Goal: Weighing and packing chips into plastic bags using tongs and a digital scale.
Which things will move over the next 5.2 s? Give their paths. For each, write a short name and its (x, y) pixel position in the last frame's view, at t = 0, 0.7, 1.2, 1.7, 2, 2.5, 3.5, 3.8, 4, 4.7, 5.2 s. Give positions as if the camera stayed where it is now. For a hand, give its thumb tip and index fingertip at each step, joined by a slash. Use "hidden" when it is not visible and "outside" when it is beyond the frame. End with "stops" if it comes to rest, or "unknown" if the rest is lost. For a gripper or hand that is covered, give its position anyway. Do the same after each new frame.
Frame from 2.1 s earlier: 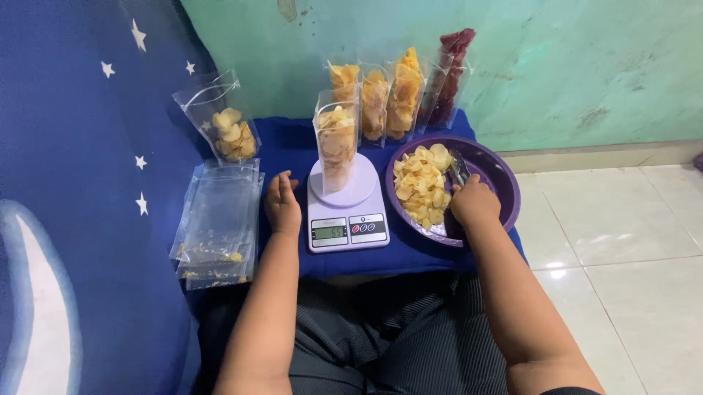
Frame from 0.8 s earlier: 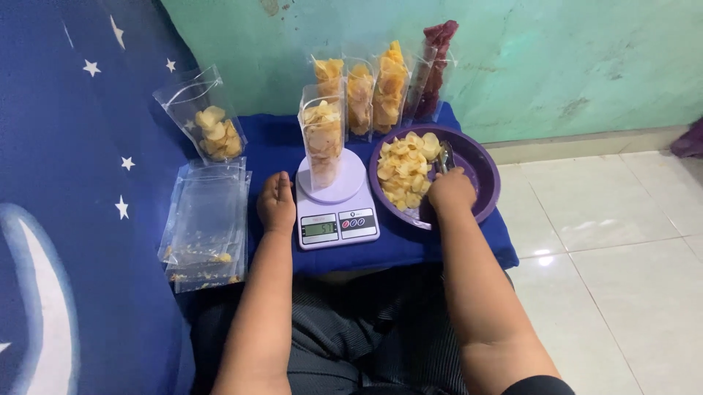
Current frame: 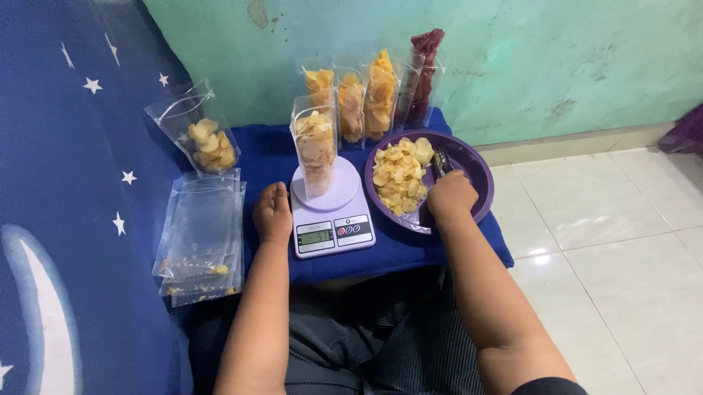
clear zip bag of pale chips: (315, 148) (315, 148) (315, 148) (315, 148) (315, 148) (317, 141) (296, 191) stops
metal tongs: (442, 169) (464, 177) (462, 185) (446, 174) (446, 173) (449, 171) (457, 169) (413, 174) (386, 182) (435, 173) (420, 177)
left hand: (281, 185)/(282, 190) (283, 185)/(284, 189) (285, 186)/(286, 189) (286, 187)/(286, 190) (297, 190)/(285, 184) (344, 178)/(302, 148) (285, 205)/(270, 186) (284, 207)/(271, 187) (280, 208)/(271, 187) (280, 203)/(266, 185) (280, 205)/(266, 184)
right hand: (440, 180)/(460, 179) (468, 191)/(481, 191) (466, 193)/(479, 209) (450, 187)/(468, 176) (450, 188)/(466, 177) (448, 185)/(466, 176) (445, 177)/(470, 180) (412, 190)/(408, 161) (388, 191)/(379, 171) (438, 179)/(431, 163) (422, 185)/(413, 166)

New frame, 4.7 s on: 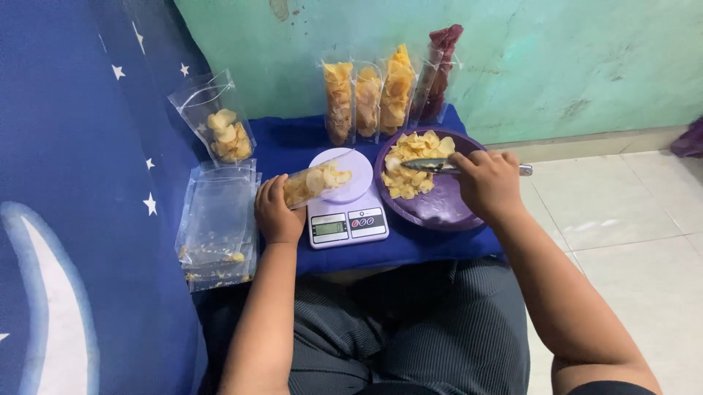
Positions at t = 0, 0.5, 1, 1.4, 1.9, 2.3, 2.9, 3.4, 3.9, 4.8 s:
metal tongs: (456, 167) (442, 170) (413, 180) (419, 176) (449, 180) (445, 175) (407, 183) (428, 174) (445, 182) (414, 205)
small pale chip: hidden hidden hidden hidden hidden hidden hidden (362, 175) (364, 210) (364, 210)
right hand: (459, 174)/(453, 157) (443, 178)/(435, 159) (419, 184)/(405, 172) (424, 179)/(415, 168) (455, 183)/(443, 173) (455, 189)/(448, 161) (415, 181)/(400, 174) (433, 171)/(425, 164) (453, 183)/(441, 174) (424, 206)/(412, 198)

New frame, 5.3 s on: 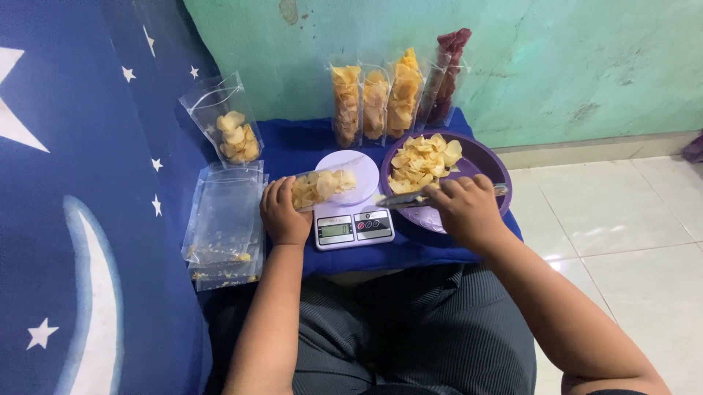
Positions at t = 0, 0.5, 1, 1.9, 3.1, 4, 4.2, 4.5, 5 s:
metal tongs: (431, 197) (460, 181) (420, 192) (454, 177) (416, 192) (428, 180) (441, 174) (460, 183) (428, 184)
right hand: (434, 196)/(427, 189) (462, 188)/(459, 168) (424, 196)/(415, 180) (457, 183)/(453, 168) (421, 204)/(412, 182) (433, 180)/(422, 172) (448, 174)/(437, 166) (463, 188)/(457, 172) (435, 185)/(427, 175)

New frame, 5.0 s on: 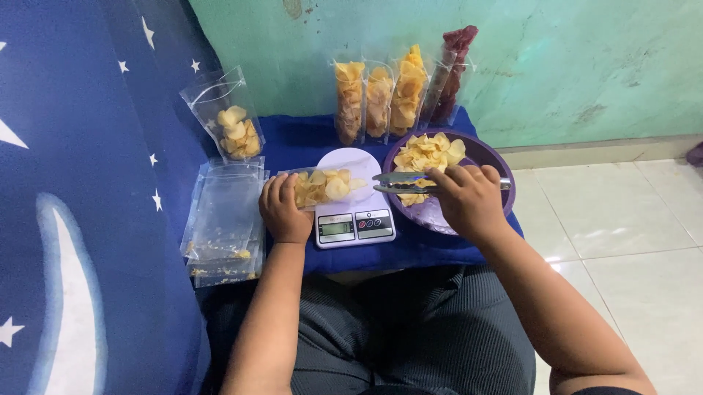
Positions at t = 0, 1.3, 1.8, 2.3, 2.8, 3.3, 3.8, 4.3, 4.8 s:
clear zip bag of pale chips: (321, 187) (318, 184) (320, 183) (322, 184) (335, 144) (347, 138) (345, 144) stops
metal tongs: (431, 183) (492, 177) (491, 180) (487, 181) (480, 179) (479, 176) stops
left hand: (307, 195)/(298, 175) (304, 193)/(296, 174) (307, 190)/(297, 174) (310, 189)/(299, 175) (338, 172)/(319, 156) (365, 179)/(326, 150) (294, 179)/(291, 182) stops
right hand: (437, 184)/(429, 174) (498, 184)/(505, 184) (491, 189)/(501, 189) (492, 188)/(499, 187) (487, 190)/(493, 190) (479, 189)/(492, 188) stops

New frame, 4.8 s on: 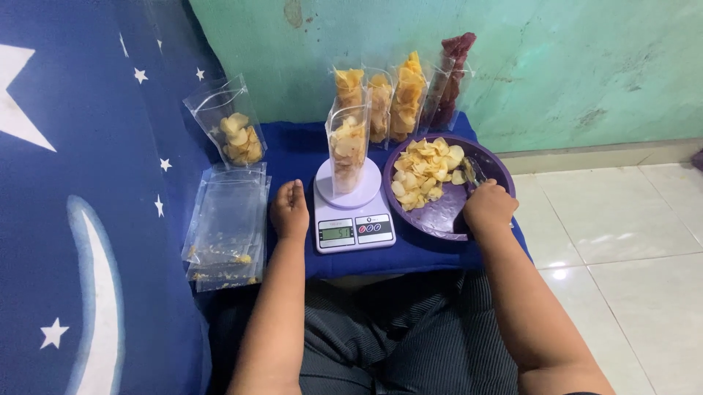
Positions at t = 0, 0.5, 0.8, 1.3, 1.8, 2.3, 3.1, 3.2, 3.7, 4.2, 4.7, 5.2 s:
clear zip bag of pale chips: (347, 147) (347, 147) (347, 147) (347, 147) (347, 147) (347, 147) (347, 142) (346, 143) (312, 156) (317, 181) (321, 185) (322, 189)
metal tongs: (476, 179) (476, 179) (476, 178) (476, 178) (476, 177) (476, 178) (478, 179) (477, 178) (477, 179) (480, 178) (442, 178) (406, 189)
left hand: (297, 182)/(297, 187) (301, 182)/(299, 187) (301, 182)/(299, 186) (302, 182)/(302, 187) (302, 182)/(301, 187) (299, 182)/(301, 187) (366, 183)/(320, 148) (372, 183)/(328, 147) (311, 185)/(293, 165) (310, 200)/(295, 173) stops
right hand: (476, 193)/(490, 192) (473, 193)/(491, 190) (475, 193)/(493, 189) (474, 192)/(491, 191) (474, 192)/(490, 190) (475, 193)/(490, 192) (479, 191)/(492, 191) (477, 193)/(492, 190) (480, 193)/(491, 193) (474, 185)/(491, 187) (443, 187)/(441, 169) (408, 190)/(402, 181)

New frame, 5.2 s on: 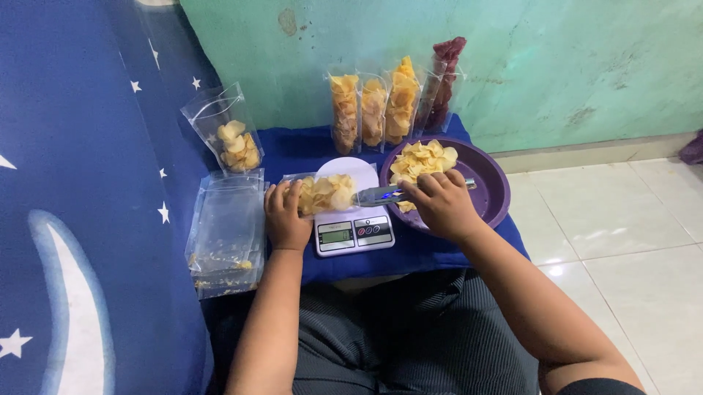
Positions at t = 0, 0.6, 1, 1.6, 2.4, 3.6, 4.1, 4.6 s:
metal tongs: (408, 192) (446, 179) (467, 193) (431, 190) (418, 185) (420, 195) (414, 190) (411, 197)
round pale chip: (343, 197) (382, 176) (399, 192) hidden hidden hidden hidden hidden
right hand: (409, 193)/(404, 184) (455, 180)/(445, 172) (472, 196)/(460, 184) (437, 197)/(429, 181) (422, 187)/(415, 178) (425, 204)/(417, 186) (422, 188)/(407, 180) (413, 194)/(404, 188)

